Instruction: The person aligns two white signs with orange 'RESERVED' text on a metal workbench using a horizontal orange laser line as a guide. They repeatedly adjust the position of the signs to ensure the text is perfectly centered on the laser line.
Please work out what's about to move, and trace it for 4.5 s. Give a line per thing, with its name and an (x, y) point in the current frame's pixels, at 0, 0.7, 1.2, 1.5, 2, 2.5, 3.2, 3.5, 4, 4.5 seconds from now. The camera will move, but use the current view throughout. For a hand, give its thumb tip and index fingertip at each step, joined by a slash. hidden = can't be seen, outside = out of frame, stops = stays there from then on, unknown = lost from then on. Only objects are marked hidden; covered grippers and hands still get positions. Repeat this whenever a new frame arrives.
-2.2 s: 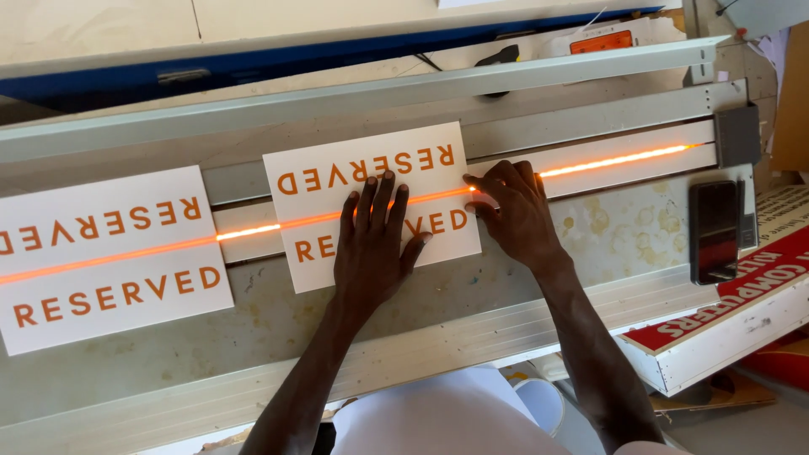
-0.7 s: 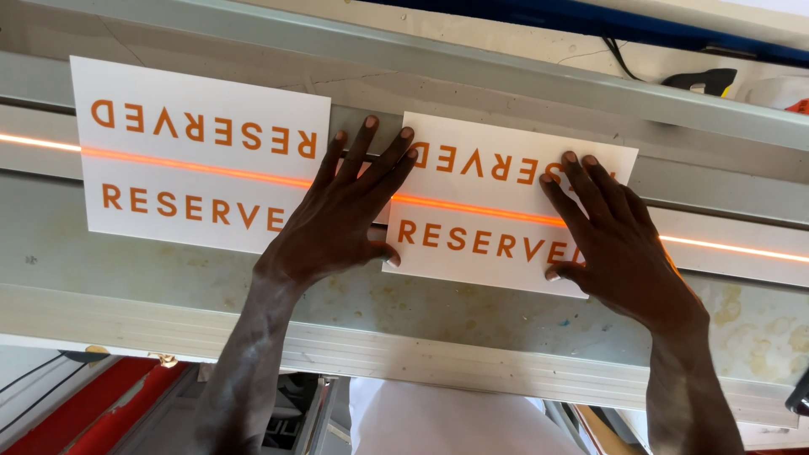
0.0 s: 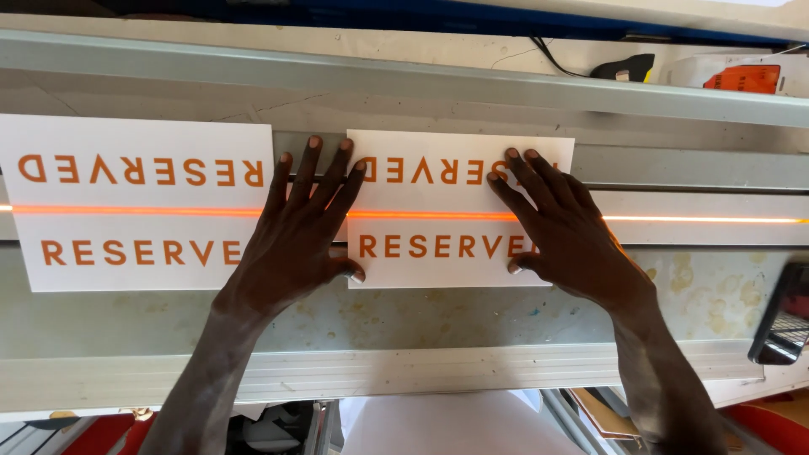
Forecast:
white RESERVED sign: (458, 212) (457, 214) (456, 212) (453, 212) (456, 213) (457, 220) (456, 224) (457, 226) (457, 230) (454, 214)
left hand: (368, 277)/(364, 162) (363, 281)/(360, 156) (363, 271)/(409, 189) (465, 283)/(470, 248) (469, 288)/(471, 252) (470, 298)/(473, 262) (467, 296)/(471, 264) (468, 296)/(472, 263) (479, 304)/(472, 258) (476, 296)/(469, 254)
right hand: (507, 266)/(494, 178) (510, 264)/(494, 183) (509, 269)/(489, 181) (508, 269)/(488, 183) (509, 268)/(490, 183) (510, 266)/(493, 183) (510, 274)/(508, 209) (510, 276)/(515, 222) (484, 272)/(479, 225) (473, 201)/(466, 127)

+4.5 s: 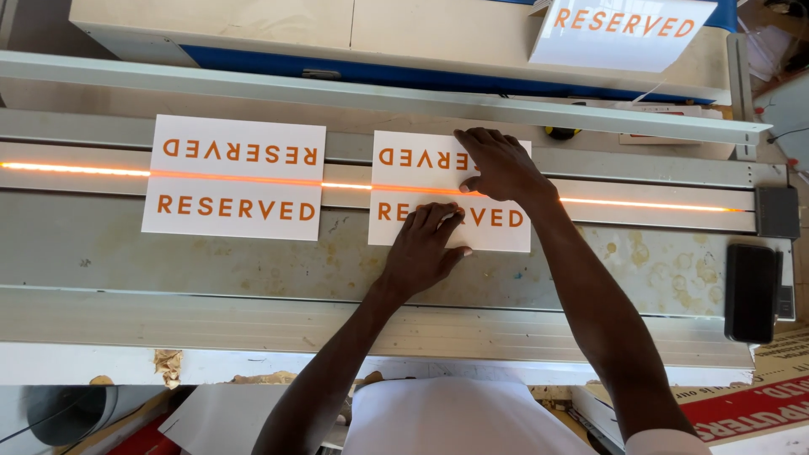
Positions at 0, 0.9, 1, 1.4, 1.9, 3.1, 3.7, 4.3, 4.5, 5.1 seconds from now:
right hand: (464, 188)/(456, 134) (463, 186)/(462, 133) (463, 187)/(460, 136) (459, 187)/(454, 136) (461, 187)/(455, 133) (399, 187)/(395, 128) (397, 186)/(397, 129) (403, 186)/(398, 126) (485, 181)/(468, 117) (504, 195)/(496, 133)

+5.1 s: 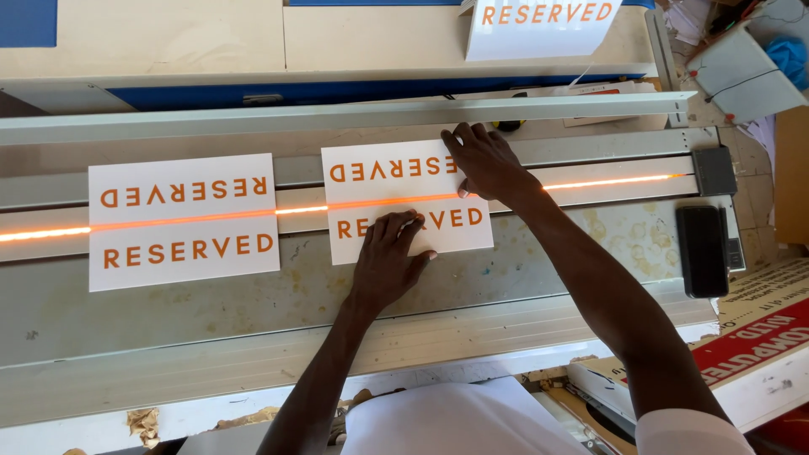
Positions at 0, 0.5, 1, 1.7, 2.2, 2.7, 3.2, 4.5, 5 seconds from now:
left hand: (434, 252)/(423, 222) (433, 253)/(423, 223) (430, 254)/(422, 224) (427, 251)/(418, 221) (430, 252)/(419, 222) (430, 254)/(422, 223) (431, 253)/(422, 222) (357, 259)/(344, 161) (355, 258)/(348, 160)
right hand: (461, 194)/(444, 135) (461, 196)/(439, 137) (369, 193)/(358, 146) (339, 201)/(331, 143) (344, 200)/(333, 149) (389, 212)/(377, 138) (448, 244)/(425, 157) (447, 238)/(428, 161) (488, 205)/(486, 200)

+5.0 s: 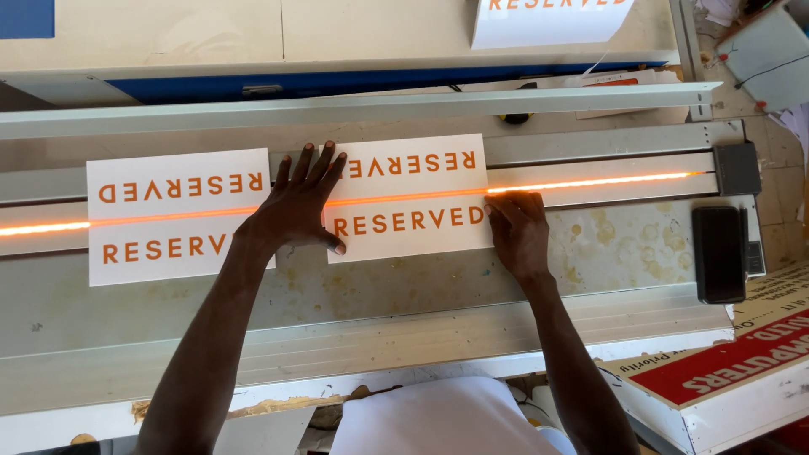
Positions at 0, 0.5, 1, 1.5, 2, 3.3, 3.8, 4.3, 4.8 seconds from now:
white RESERVED sign: (181, 216) (181, 216) (181, 216) (181, 221) (197, 219) (206, 224) stops
left hand: (351, 260)/(345, 158) (350, 239)/(342, 146) (341, 284)/(321, 232) (203, 295)/(179, 264) (168, 260)/(149, 240) (176, 256)/(159, 237) stops
right hand: (490, 207)/(488, 201) (493, 207)/(491, 202) (507, 207)/(503, 204) (393, 222)/(383, 214) (270, 233)/(261, 219) (274, 237)/(264, 226) stops

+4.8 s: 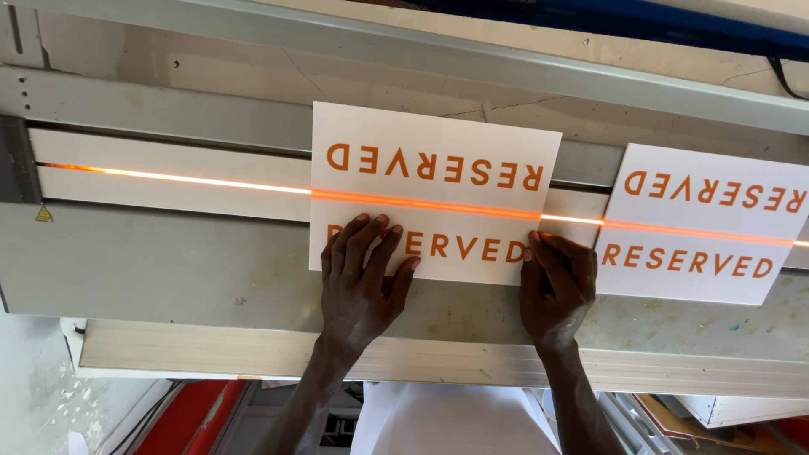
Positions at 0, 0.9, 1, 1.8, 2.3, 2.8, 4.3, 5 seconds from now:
white RESERVED sign: (429, 202) (434, 200) (435, 201) (427, 206) (432, 203) (431, 205) (432, 206) (434, 384)
left hand: (415, 256)/(400, 230) (416, 255)/(408, 227) (416, 254)/(412, 226) (434, 266)/(416, 223) (435, 265)/(418, 223) (435, 266)/(418, 223) (436, 267)/(419, 221) (389, 342)/(376, 321)
right hand: (532, 247)/(531, 238) (537, 248)/(533, 237) (538, 247)/(533, 238) (459, 192)/(449, 113) (459, 188)/(458, 112) (457, 191)/(452, 113) (456, 191)/(451, 115) (490, 409)/(435, 409)

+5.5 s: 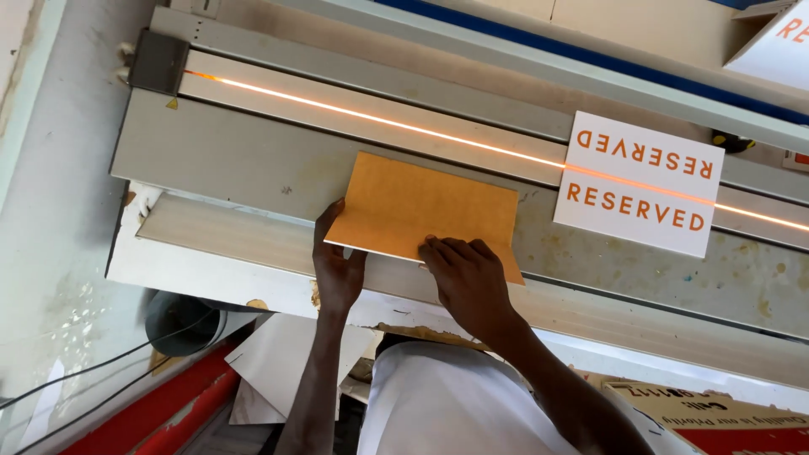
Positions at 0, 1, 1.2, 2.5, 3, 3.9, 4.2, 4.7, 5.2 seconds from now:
white RESERVED sign: (427, 215) (442, 204) (440, 200) (541, 290) (582, 321) (580, 307) (579, 309) (589, 309) (582, 311)
left hand: (368, 233)/(340, 200) (411, 228)/(422, 184) (406, 223)/(416, 192) (515, 310)/(521, 289) (528, 326)/(570, 313) (557, 337)/(557, 319) (556, 334)/(552, 313) (569, 331)/(567, 306) (570, 337)/(560, 309)
right hand: (436, 261)/(422, 257) (448, 225)/(432, 212) (441, 235)/(442, 200) (578, 327)/(561, 282) (613, 334)/(611, 325) (591, 335)/(614, 312) (589, 336)/(607, 318) (598, 333)/(612, 321) (593, 340)/(599, 306)

